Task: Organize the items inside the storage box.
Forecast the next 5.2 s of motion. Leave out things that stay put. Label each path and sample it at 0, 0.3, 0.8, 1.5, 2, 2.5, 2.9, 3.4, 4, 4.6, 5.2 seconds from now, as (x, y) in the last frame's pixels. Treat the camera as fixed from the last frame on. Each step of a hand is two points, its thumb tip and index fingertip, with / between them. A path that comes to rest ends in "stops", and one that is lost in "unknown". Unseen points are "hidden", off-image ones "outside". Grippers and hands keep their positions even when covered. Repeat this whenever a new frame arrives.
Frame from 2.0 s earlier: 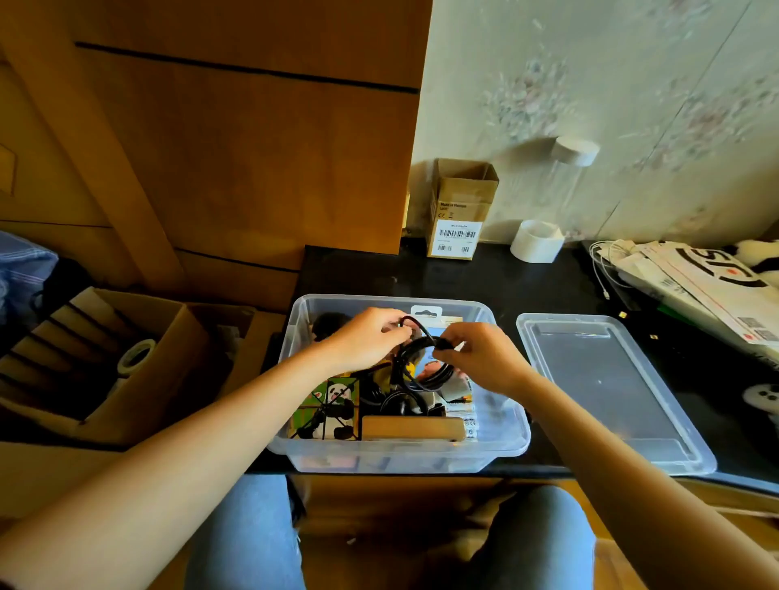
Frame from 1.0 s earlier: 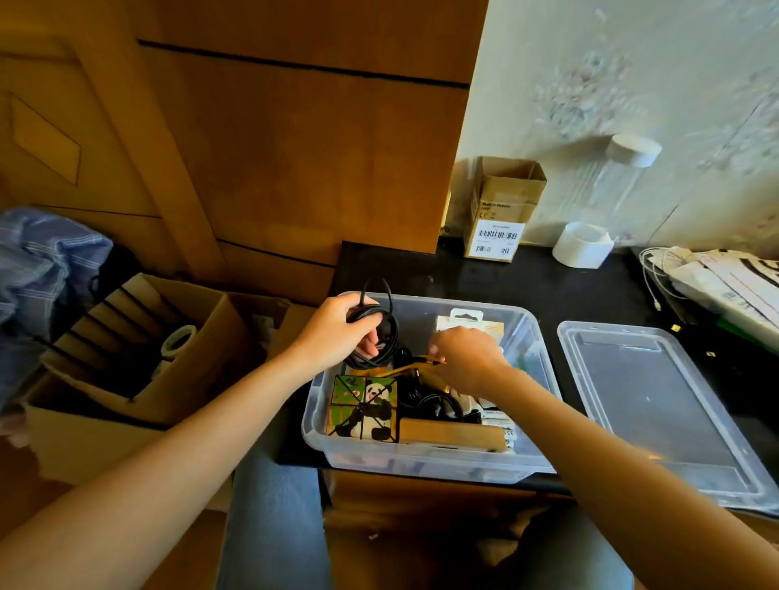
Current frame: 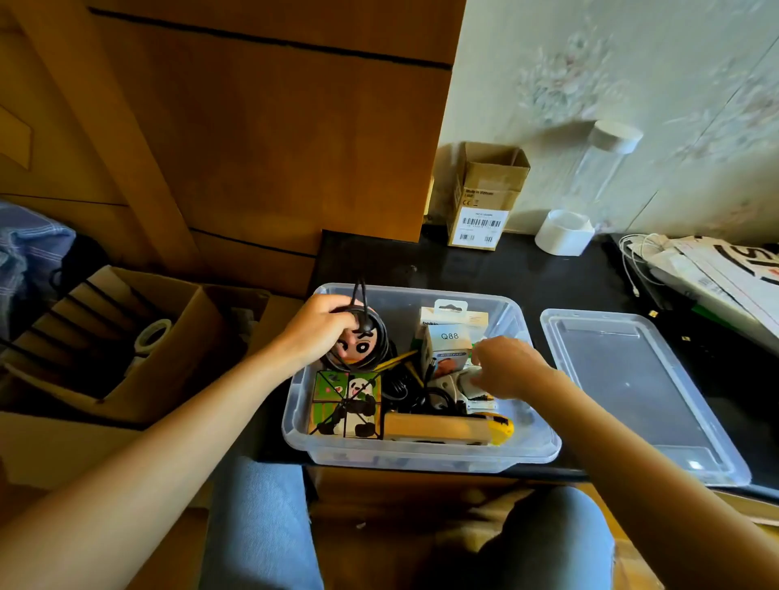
coiled black cable: (359, 338) (351, 371) (356, 375) (356, 382) (408, 403) (407, 403) (412, 407) (411, 402) (372, 331) (362, 334) (390, 336)
white cylindrical gadget with cord: hidden hidden hidden (423, 417) (447, 425) (444, 415) (453, 404) stops
mini handheld fan: (469, 384) (461, 390) (457, 372) (449, 371) stops
left hand: (351, 320)/(368, 313) (352, 344)/(354, 358) (359, 345)/(368, 346) (398, 314)/(394, 333) (425, 392)/(418, 387) (402, 365)/(425, 376) (401, 384)/(411, 388) (413, 383)/(417, 386) (379, 287)/(392, 282) (356, 282)/(362, 295) (382, 310)/(390, 316)
right hand: (470, 370)/(474, 362) (462, 393)/(471, 376) (441, 378)/(457, 357) (455, 404)/(431, 414) (450, 428)/(447, 415) (442, 420)/(433, 407) (444, 400)/(448, 388) (468, 374)/(466, 354) (432, 332)/(421, 342) (381, 347)/(385, 353) (436, 300)/(432, 312)

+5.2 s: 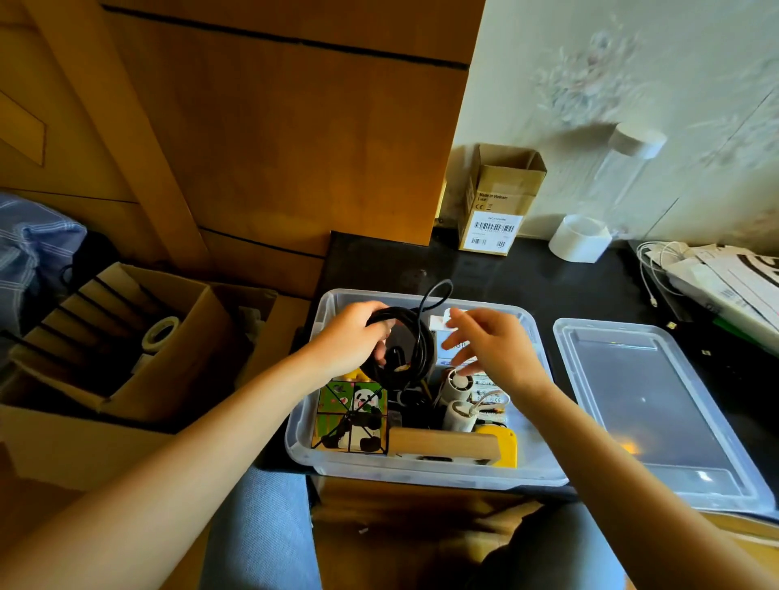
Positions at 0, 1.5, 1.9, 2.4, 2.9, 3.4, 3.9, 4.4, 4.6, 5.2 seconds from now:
coiled black cable: (399, 347) (360, 335) (359, 323) (381, 303) (374, 312) (359, 312) (360, 308) (419, 341) (427, 360) (414, 378)
black cable bundle with white band: hidden hidden hidden (404, 386) (404, 386) (412, 357) (419, 330) (504, 337) (496, 342) (498, 336)
yellow pencil: hidden hidden (371, 365) (509, 322) (508, 358) (506, 393) stops
small black item with strap: hidden hidden (394, 371) (499, 342) (500, 368) (501, 393) (501, 420) stops
left hand: (391, 320)/(399, 326) (345, 309)/(354, 304) (338, 299)/(349, 295) (357, 285)/(370, 278) (353, 292)/(360, 283) (342, 292)/(347, 282) (347, 290)/(337, 273) (411, 327)/(392, 296) (417, 343)/(400, 318) (411, 353)/(389, 330)
right hand: (448, 311)/(444, 323) (407, 384)/(394, 362) (396, 362)/(385, 339) (484, 352)/(505, 347) (449, 359)/(453, 350) (404, 383)/(404, 372) (408, 347)/(424, 323) (497, 353)/(521, 330) (495, 354)/(511, 341) (492, 339)/(511, 341)

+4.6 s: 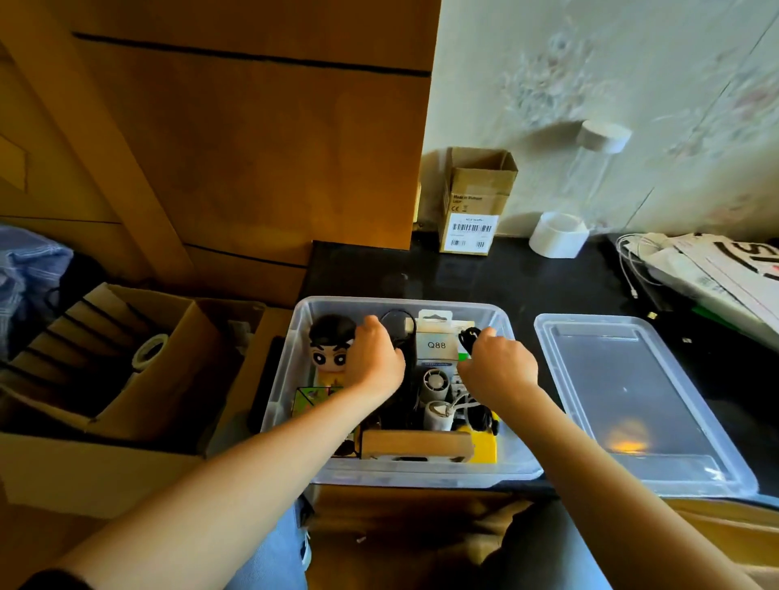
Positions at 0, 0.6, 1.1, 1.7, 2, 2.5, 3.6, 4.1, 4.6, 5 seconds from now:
coiled black cable: (404, 362) (394, 381) (397, 386) (390, 387) (391, 387) (375, 387) (382, 374) (388, 380) (392, 381) (383, 374)
black cable bundle with white band: (471, 341) (472, 335) (468, 338) (427, 333) (416, 328) (375, 356) hidden hidden hidden hidden
small black item with strap: (480, 417) (480, 417) (480, 417) (480, 417) (480, 417) (480, 417) (480, 417) (480, 417) (484, 417) (412, 373)
left hand: (393, 346)/(375, 322) (388, 356)/(367, 335) (384, 348)/(360, 334) (389, 348)/(377, 353) (386, 364)/(382, 367) (352, 371)/(357, 382) (376, 370)/(368, 379) (394, 372)/(386, 389) (385, 374)/(390, 372) (354, 313)/(375, 316)
right hand: (469, 352)/(486, 339) (465, 337)/(485, 339) (461, 342)/(475, 347) (420, 347)/(431, 343) (396, 339)/(405, 322) (366, 363)/(371, 347) (432, 381)/(428, 391) (458, 352)/(459, 362) (475, 397)/(482, 388) (408, 351)/(417, 367)

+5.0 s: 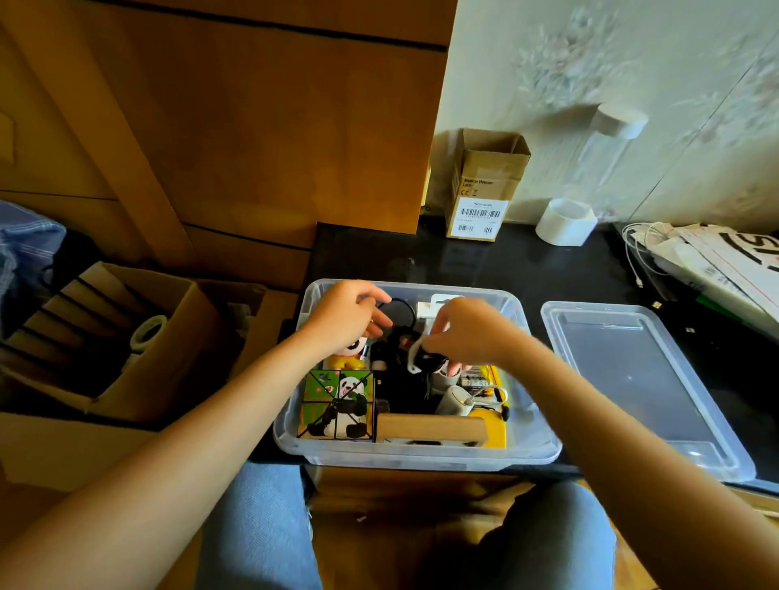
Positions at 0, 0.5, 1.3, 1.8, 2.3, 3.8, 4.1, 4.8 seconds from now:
coiled black cable: (397, 359) (377, 345) (396, 346) (397, 341) (406, 341) (413, 335) stops
magnifying glass with black handle: hidden hidden hidden hidden (443, 347) (484, 339) (470, 367) (441, 381)
left hand: (366, 296)/(388, 300) (354, 328)/(379, 340) (369, 361)/(382, 366) (383, 360)/(395, 358) (394, 355)/(382, 373) (399, 387)/(395, 394) (387, 395)/(393, 404) (439, 389)/(427, 369)
right hand: (422, 336)/(431, 352) (376, 335)/(384, 334) (411, 382)/(408, 388) (401, 388)/(401, 392) (416, 345)/(455, 360) (456, 344)/(458, 348) (442, 378)/(443, 381) (416, 399)/(426, 377)

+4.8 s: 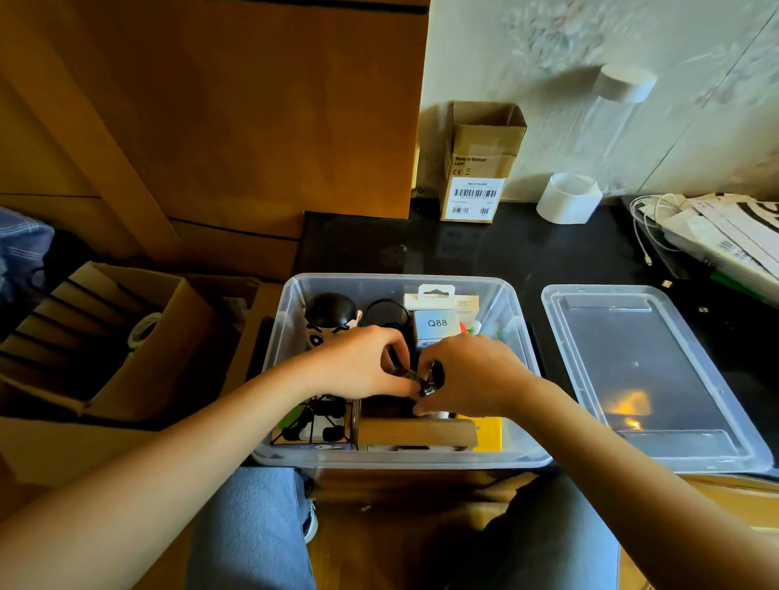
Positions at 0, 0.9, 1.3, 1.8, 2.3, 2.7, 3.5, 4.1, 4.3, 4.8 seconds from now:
yellow tape measure: (487, 433) (487, 433) (487, 433) (487, 433) (493, 420) (458, 363) (385, 360) (372, 330) (374, 328) (390, 392)
magnifying glass with black handle: (428, 380) (485, 316) (492, 306) (489, 312) (483, 310) (481, 303) (430, 395) (380, 405) (379, 406) (451, 399)
white cylindrical gadget with cord: hidden (441, 403) hidden hidden hidden hidden (417, 413) (417, 413) (417, 413) hidden
left hand: (425, 389)/(414, 367) (449, 419)/(441, 392) (499, 389)/(490, 375) (480, 423)/(460, 405) (495, 416)/(481, 391) (461, 358)/(456, 336) (389, 349)/(382, 329) (370, 318)/(359, 303) (371, 314)/(362, 300) (393, 374)/(400, 359)
right hand: (401, 399)/(413, 375) (499, 310)/(508, 321) (506, 298)/(513, 304) (502, 306)/(511, 315) (496, 309)/(506, 325) (489, 310)/(487, 314) (436, 393)/(431, 391) (377, 401)/(386, 393) (377, 401)/(385, 397) (447, 386)/(467, 391)

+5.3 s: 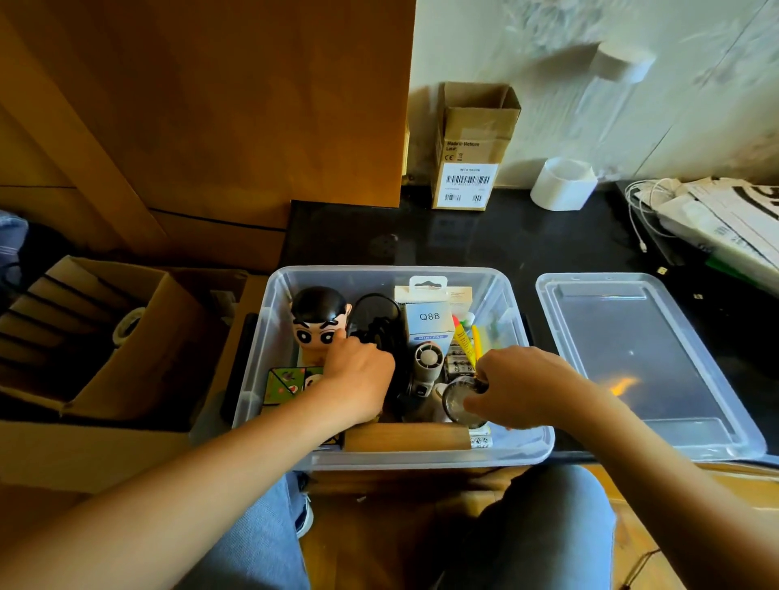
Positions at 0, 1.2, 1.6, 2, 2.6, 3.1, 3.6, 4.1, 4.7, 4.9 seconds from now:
magnifying glass with black handle: (464, 400) (461, 390) (459, 368) (473, 372) (421, 357) (385, 384) (388, 388) (380, 404) (382, 401) hidden
small round clear case: hidden hidden hidden hidden hidden hidden (358, 341) (362, 341) (364, 344) (375, 347)
left hand: (377, 385)/(377, 369) (376, 386)/(373, 358) (423, 420)/(423, 413) (434, 399)/(423, 389) (395, 407)/(384, 391) (393, 409)/(386, 395) (356, 322)/(355, 322) (355, 321)/(353, 309) (361, 326)/(362, 328) (374, 337)/(378, 329)
right hand: (459, 388)/(489, 395) (455, 375)/(473, 389) (462, 358)/(466, 371) (473, 359)/(470, 359) (429, 346)/(435, 350) (375, 392)/(390, 385) (383, 406)/(398, 395) (385, 400)/(383, 395) (391, 396)/(389, 391) (388, 372)/(389, 358)

